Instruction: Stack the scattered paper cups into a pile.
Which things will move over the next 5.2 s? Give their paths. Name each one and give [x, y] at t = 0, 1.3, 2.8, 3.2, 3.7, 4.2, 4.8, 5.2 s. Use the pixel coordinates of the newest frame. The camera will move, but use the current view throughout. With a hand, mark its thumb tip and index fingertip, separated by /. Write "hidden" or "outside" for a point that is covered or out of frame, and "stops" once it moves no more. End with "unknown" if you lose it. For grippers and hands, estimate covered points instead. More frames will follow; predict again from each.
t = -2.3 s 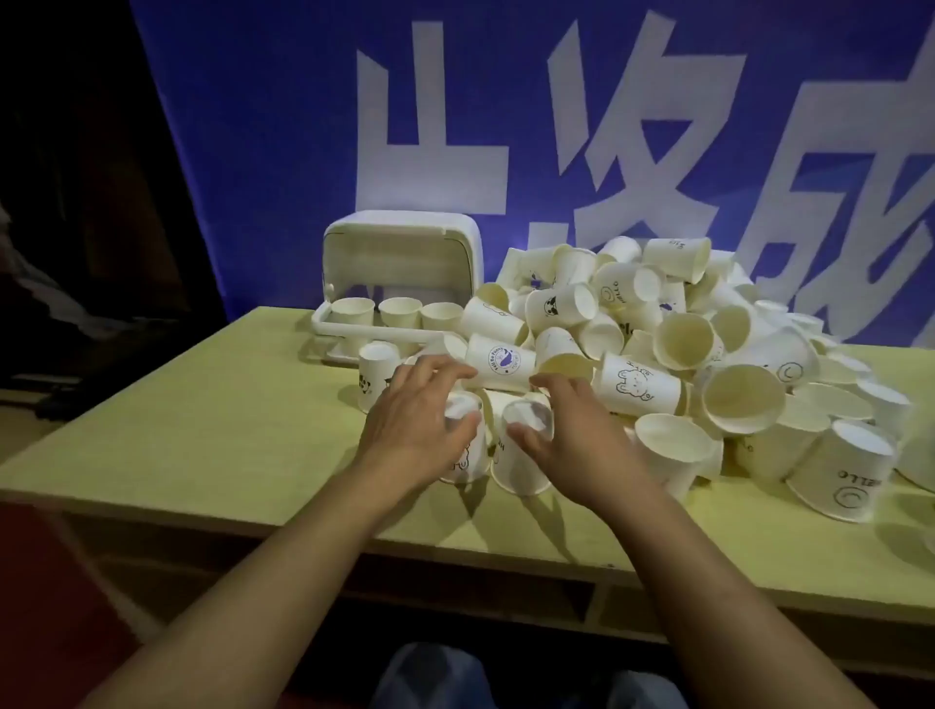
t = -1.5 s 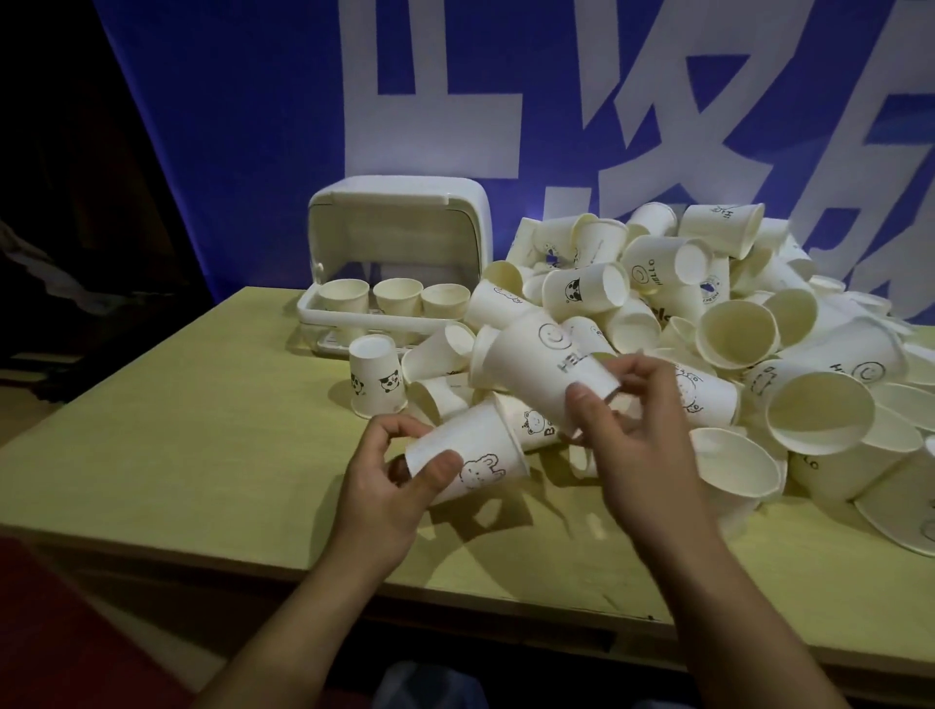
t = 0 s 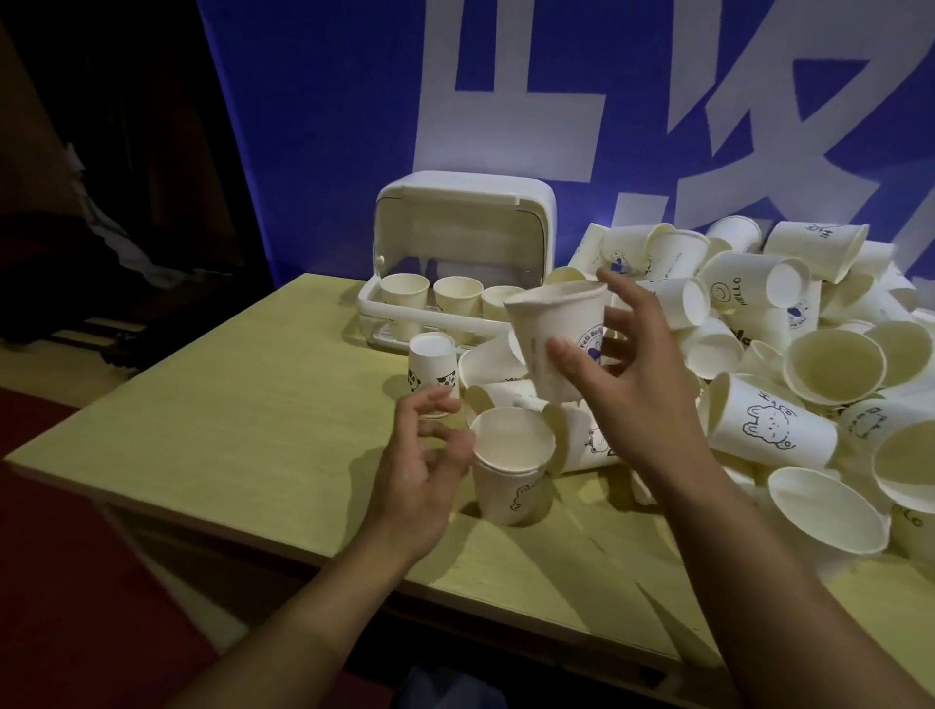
paper cup with rabbit drawing: [511, 485] [511, 485] [687, 582] [759, 583] [798, 584] [758, 575] [734, 558] [735, 556]
paper cup with blue logo: [560, 339] [512, 437] hidden hidden hidden hidden hidden hidden
paper cup with panda drawing: [432, 368] [513, 332] [706, 487] [785, 508] hidden hidden hidden hidden
paper cup with blue logo: [818, 526] [818, 526] [818, 526] [912, 561] outside [776, 480] [751, 481] hidden
white paper cup: [906, 465] [906, 465] [906, 465] [906, 465] [906, 465] [906, 465] outside [884, 472]
left hand: [481, 429]/[453, 389] [514, 376]/[468, 337] [714, 578]/[690, 450] [787, 596]/[772, 463] [822, 625]/[809, 452] [789, 597]/[767, 440] [760, 569]/[732, 447] [774, 580]/[735, 430]
right hand: [553, 341]/[601, 269] [525, 347]/[572, 290] [839, 521]/[919, 486] [851, 556]/outside outside [847, 518]/[825, 452] [866, 460]/outside [923, 462]/[927, 388]

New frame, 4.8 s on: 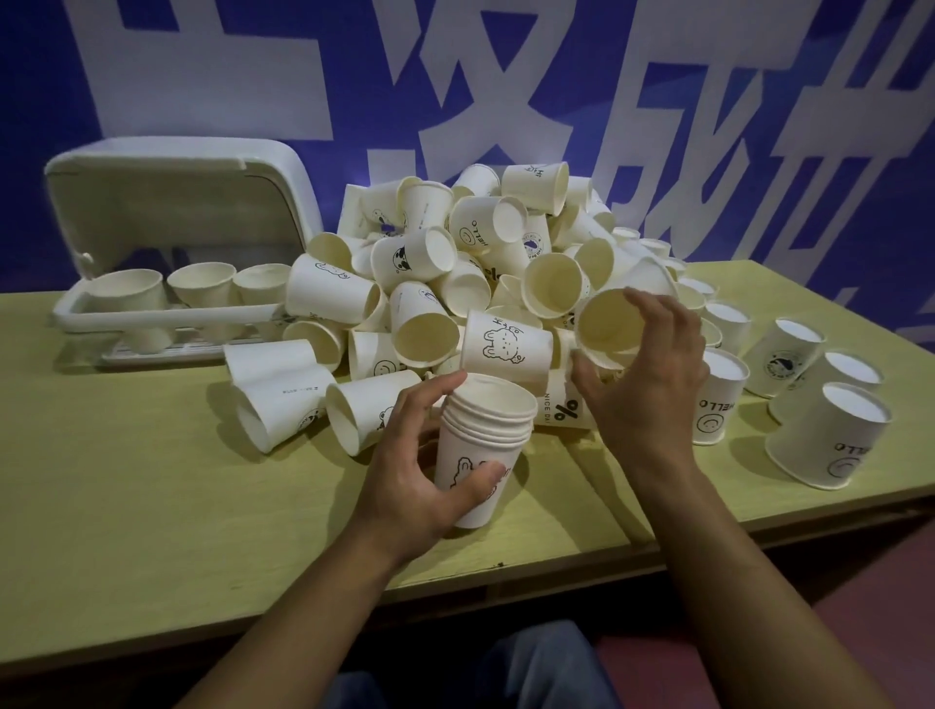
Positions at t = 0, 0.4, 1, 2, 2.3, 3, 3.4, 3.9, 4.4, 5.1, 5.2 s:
paper cup with rabbit drawing: [476, 471] [470, 470] [442, 459] [448, 466] [448, 463] [475, 498] [477, 501] [487, 501] [443, 478] [369, 502] [371, 508]
white paper cup: [614, 329] [555, 361] [457, 374] hidden hidden hidden hidden hidden hidden hidden hidden
paper cup with rabbit drawing: [505, 348] [505, 348] [505, 348] [462, 346] [462, 373] hidden hidden hidden hidden hidden hidden
paper cup with percent sign: [567, 402] [567, 402] [567, 402] [543, 398] [537, 397] [582, 328] [484, 321] [510, 357] [447, 377] hidden hidden
HELLO smiley paper cup: [485, 411] [485, 411] [485, 411] [485, 411] [485, 411] [485, 411] [485, 411] [485, 411] [485, 411] [498, 348] [489, 329]
left hand: [503, 471]/[465, 374] [510, 476]/[459, 358] [478, 450]/[423, 356] [494, 458]/[397, 338] [483, 453]/[431, 356] [487, 476]/[463, 366] [494, 481]/[467, 364] [504, 488]/[453, 357] [454, 459]/[410, 360] [385, 473]/[329, 362] [392, 479]/[338, 364]
right hand: [575, 354]/[628, 291] [565, 345]/[573, 285] [519, 348]/[504, 296] [485, 371]/[496, 299] [541, 383]/[509, 359] [578, 342]/[649, 239] [530, 372]/[539, 346] [526, 401]/[546, 295] [522, 401]/[514, 359] [495, 364]/[507, 269] [485, 337]/[508, 242]

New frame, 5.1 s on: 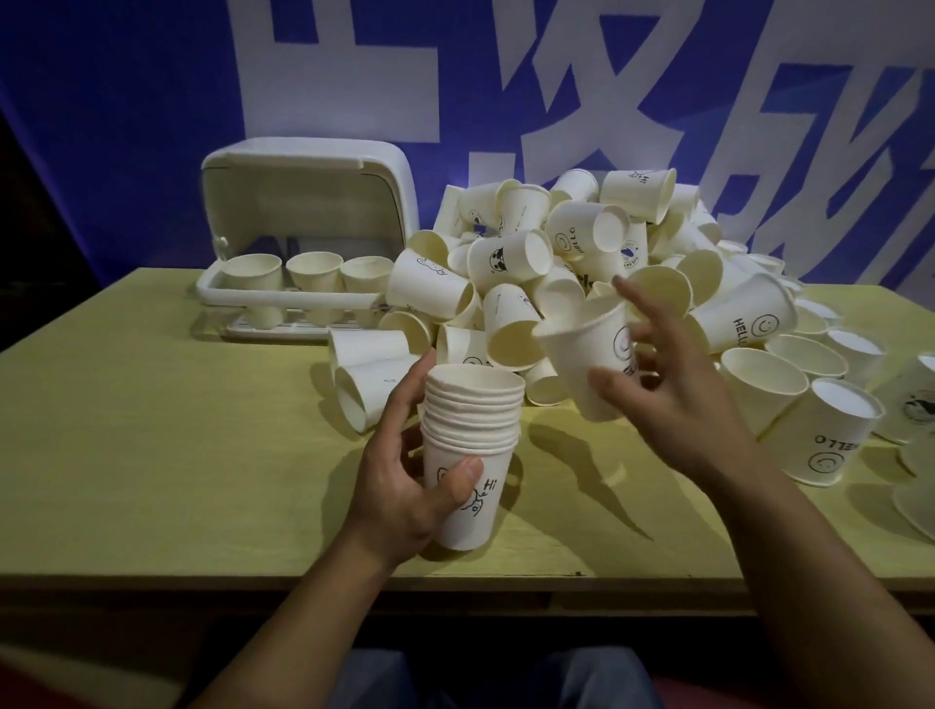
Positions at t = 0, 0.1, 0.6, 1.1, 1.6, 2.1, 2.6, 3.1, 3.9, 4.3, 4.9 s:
paper cup with rabbit drawing: [467, 488] [470, 495] [453, 483] [353, 476] [350, 485] [342, 485] [342, 483] [360, 495] [351, 478] [277, 378] [300, 388]
HELLO smiley paper cup: [592, 355] [584, 335] [439, 372] [341, 365] hidden hidden hidden hidden hidden hidden hidden
paper cup with cartoon drawing: hidden hidden hidden [454, 409] [453, 316] [317, 368] [320, 368] hidden hidden hidden hidden
paper cup with small text: [546, 382] [546, 382] hidden hidden hidden hidden [466, 399] [380, 286] [321, 357] hidden hidden
paper cup with blue logo and small text: [375, 392] [375, 392] [375, 392] [375, 392] [375, 392] [375, 392] [375, 392] [375, 392] [375, 392] [365, 390] [433, 286]
left hand: [479, 463]/[437, 351] [485, 471]/[445, 354] [472, 460]/[398, 341] [365, 448]/[290, 341] [364, 459]/[292, 352] [360, 454]/[260, 350] [350, 453]/[270, 354] [363, 461]/[303, 357] [355, 448]/[270, 346] [287, 350]/[188, 260] [338, 397]/[252, 291]
right hand: [594, 370]/[618, 275] [588, 342]/[625, 247] [496, 385]/[477, 338] [463, 430]/[430, 365] [445, 318]/[492, 237] [350, 367]/[341, 330] [449, 397]/[482, 331] [413, 310]/[418, 253] [385, 330]/[348, 324] [372, 403]/[344, 353] [423, 302]/[477, 238]

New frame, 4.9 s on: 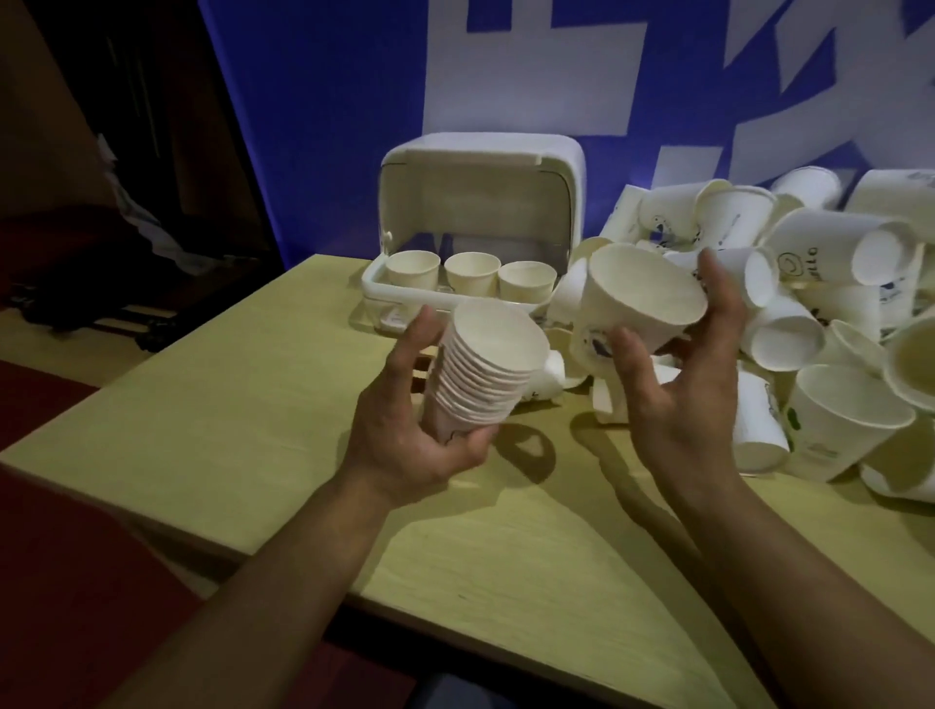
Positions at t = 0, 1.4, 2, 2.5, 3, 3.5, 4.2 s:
paper cup with rabbit drawing: [459, 409] [450, 424] [459, 440] [470, 430] [607, 468] outside outside
paper cup with blue logo and small text: [631, 311] [415, 297] hidden hidden hidden hidden hidden
white printed paper cup: [546, 374] [511, 385] [619, 296] [519, 323] [714, 317] hidden hidden
left hand: [494, 424]/[427, 297] [459, 388]/[367, 284] [482, 416]/[426, 295] [506, 434]/[461, 303] [643, 458]/[641, 277] outside outside
right hand: [615, 330]/[701, 255] [522, 423]/[519, 339] [581, 330]/[691, 249] [543, 370]/[545, 296] [761, 318]/[764, 257] outside unknown

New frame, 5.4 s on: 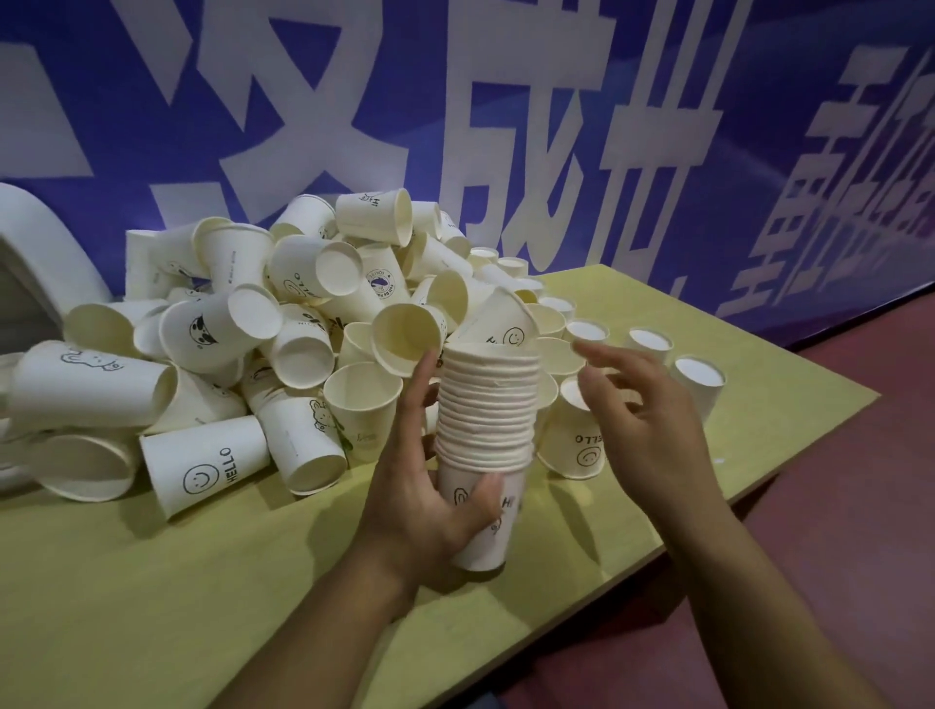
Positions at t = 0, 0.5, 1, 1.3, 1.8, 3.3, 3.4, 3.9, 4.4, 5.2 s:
paper cup with rabbit drawing: [479, 512] [473, 509] [487, 542] [483, 545] [482, 548] [465, 518] [462, 519] [452, 507] [449, 504] [463, 518]
HELLO smiley paper cup: [573, 431] [601, 426] [609, 310] [553, 341] [542, 336] hidden hidden hidden hidden hidden
HELLO smiley paper cup: [542, 401] [542, 401] hidden hidden hidden [577, 284] [547, 304] [481, 338] hidden hidden
paper cup with green print: [557, 360] [557, 360] [557, 360] [557, 360] [557, 360] [557, 360] [557, 360] [557, 360] [551, 374] [665, 293]
left hand: [508, 486]/[441, 348] [496, 472]/[434, 348] [517, 499]/[487, 371] [519, 499]/[493, 373] [519, 503]/[496, 376] [520, 489]/[464, 352] [520, 489]/[462, 352] [506, 472]/[434, 346] [496, 462]/[426, 345] [512, 482]/[460, 356]
right hand: [581, 364]/[572, 337] [591, 411]/[635, 348] [619, 345]/[675, 298] [608, 336]/[605, 335] [567, 368]/[590, 293] [595, 278]/[642, 231] [564, 297]/[603, 249] [550, 364]/[583, 329] [554, 378]/[605, 341] [653, 290]/[702, 264]

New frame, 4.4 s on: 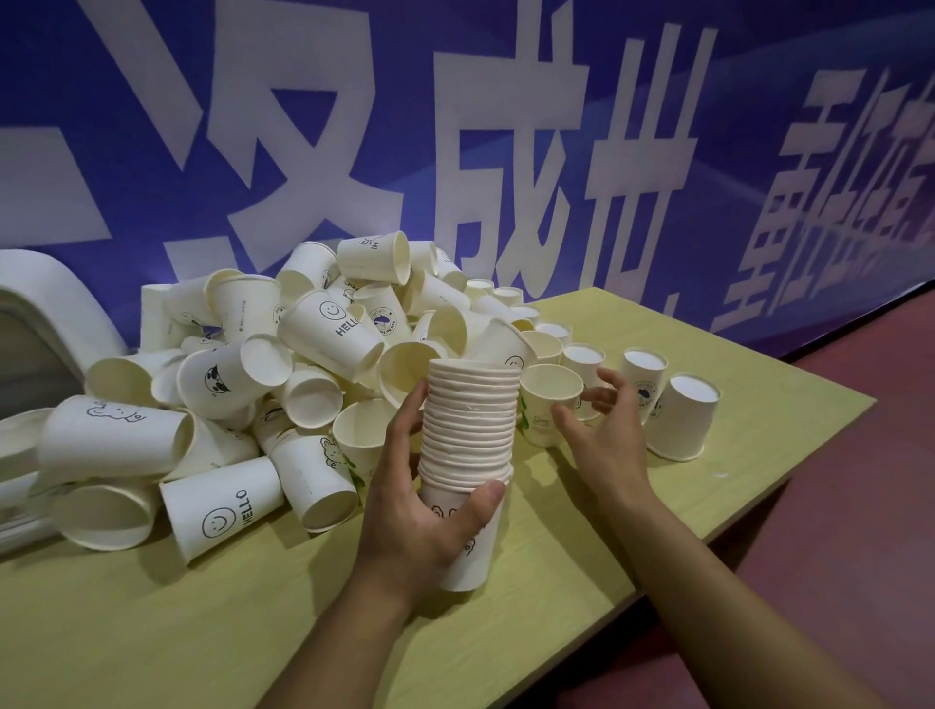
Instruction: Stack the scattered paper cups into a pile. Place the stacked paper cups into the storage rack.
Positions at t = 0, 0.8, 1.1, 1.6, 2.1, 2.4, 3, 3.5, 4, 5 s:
paper cup with rabbit drawing: [460, 534] [475, 547] [480, 554] [472, 557] outside outside outside outside outside outside
paper cup with green print: [549, 402] [646, 330] [591, 335] [397, 394] outside outside outside outside outside outside
left hand: [503, 490]/[431, 380] [520, 508]/[463, 389] [531, 515]/[469, 390] [510, 513]/[374, 349] [17, 662]/outside outside outside outside outside outside
right hand: [555, 403]/[601, 364] [639, 317]/[683, 289] [565, 323]/[591, 278] [480, 359]/[460, 328] outside outside outside outside outside outside

